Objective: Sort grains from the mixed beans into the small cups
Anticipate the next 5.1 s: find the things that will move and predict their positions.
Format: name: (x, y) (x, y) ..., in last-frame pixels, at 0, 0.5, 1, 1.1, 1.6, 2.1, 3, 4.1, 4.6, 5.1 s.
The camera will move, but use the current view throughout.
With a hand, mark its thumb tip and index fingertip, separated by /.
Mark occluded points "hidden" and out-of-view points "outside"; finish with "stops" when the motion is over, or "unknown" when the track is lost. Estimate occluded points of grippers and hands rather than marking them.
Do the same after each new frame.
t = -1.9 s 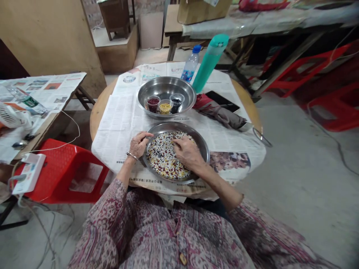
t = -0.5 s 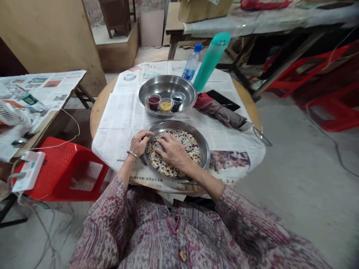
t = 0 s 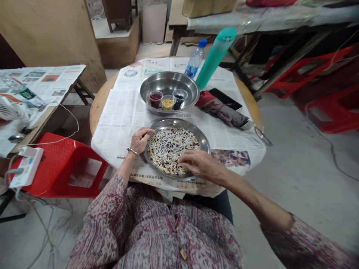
left hand: (147, 136)/(154, 133) (147, 136)/(154, 133) (147, 136)/(154, 133) (148, 136)/(155, 133) (148, 135)/(154, 133) (147, 136)/(154, 133) (146, 136)/(153, 134) (144, 138)/(150, 135) (144, 137)/(149, 131) (145, 132)/(141, 136)
right hand: (180, 164)/(178, 168) (186, 140)/(179, 138) (173, 159)/(167, 156) (165, 157)/(158, 154) (164, 163)/(154, 164) (185, 139)/(178, 133) (187, 148)/(179, 145) (175, 163)/(169, 163) (174, 162)/(169, 162) (175, 148)/(171, 150)

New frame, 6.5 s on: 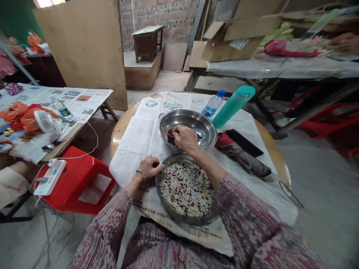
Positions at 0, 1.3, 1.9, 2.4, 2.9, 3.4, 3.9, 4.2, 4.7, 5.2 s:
right hand: (175, 134)/(173, 134) (170, 198)/(166, 197) (179, 191)/(176, 185) (168, 181)/(167, 178) (177, 192)/(173, 191) (178, 182)/(174, 179) (188, 181)/(184, 181) (185, 202)/(184, 209) (193, 168)/(192, 163) (173, 187)/(168, 182)

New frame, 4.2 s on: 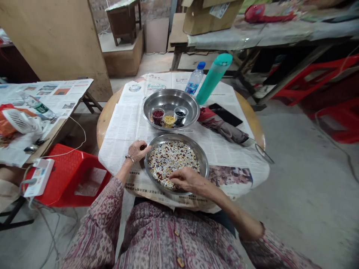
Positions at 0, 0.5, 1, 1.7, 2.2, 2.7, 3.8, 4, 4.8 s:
right hand: (172, 178)/(172, 184) (178, 145)/(177, 141) (160, 166)/(156, 163) (177, 168)/(173, 168) (174, 180)/(173, 183) (172, 156)/(168, 153) (165, 170)/(156, 167) (170, 161)/(161, 157) (169, 182)/(159, 181)

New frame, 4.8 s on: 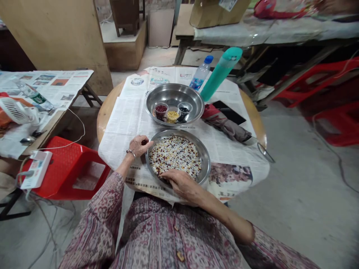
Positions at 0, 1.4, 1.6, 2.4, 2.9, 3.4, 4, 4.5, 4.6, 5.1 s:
right hand: (170, 177)/(160, 177) (166, 169)/(160, 167) (165, 170)/(158, 168) (175, 113)/(173, 114) (173, 115)/(172, 115) (171, 122)/(169, 124) (180, 147)/(177, 146) (166, 172)/(161, 172) (166, 172)/(161, 173) (169, 141)/(168, 138)

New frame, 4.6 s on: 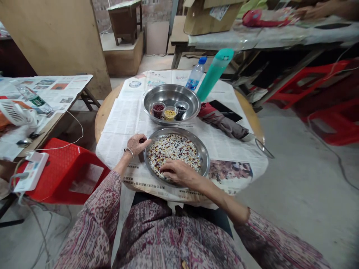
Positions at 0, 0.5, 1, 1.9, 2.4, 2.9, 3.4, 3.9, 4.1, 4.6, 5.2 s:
left hand: (150, 140)/(146, 143) (150, 140)/(146, 143) (150, 140)/(146, 143) (150, 140)/(146, 143) (149, 140)/(145, 143) (176, 168)/(181, 146) (181, 164)/(185, 166) (178, 170)/(182, 172) (177, 154)/(180, 153) (180, 153)/(184, 153) (171, 161)/(174, 151)
right hand: (164, 171)/(159, 171) (167, 140)/(166, 137) (175, 157)/(172, 160) (177, 154)/(173, 152) (184, 159)/(175, 156) (193, 164)/(189, 163) stops

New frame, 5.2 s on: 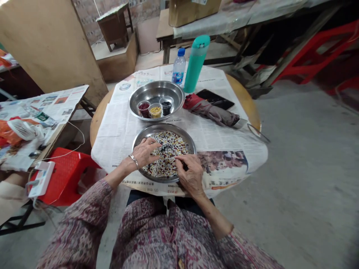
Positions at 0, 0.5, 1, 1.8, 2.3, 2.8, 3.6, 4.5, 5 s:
left hand: (158, 158)/(161, 148) (154, 152)/(157, 153) (162, 158)/(163, 146) (162, 159)/(167, 160) (157, 164)/(154, 166) (171, 158)/(174, 157) (164, 167)/(169, 158) (151, 161)/(152, 161) (163, 158)/(169, 152)

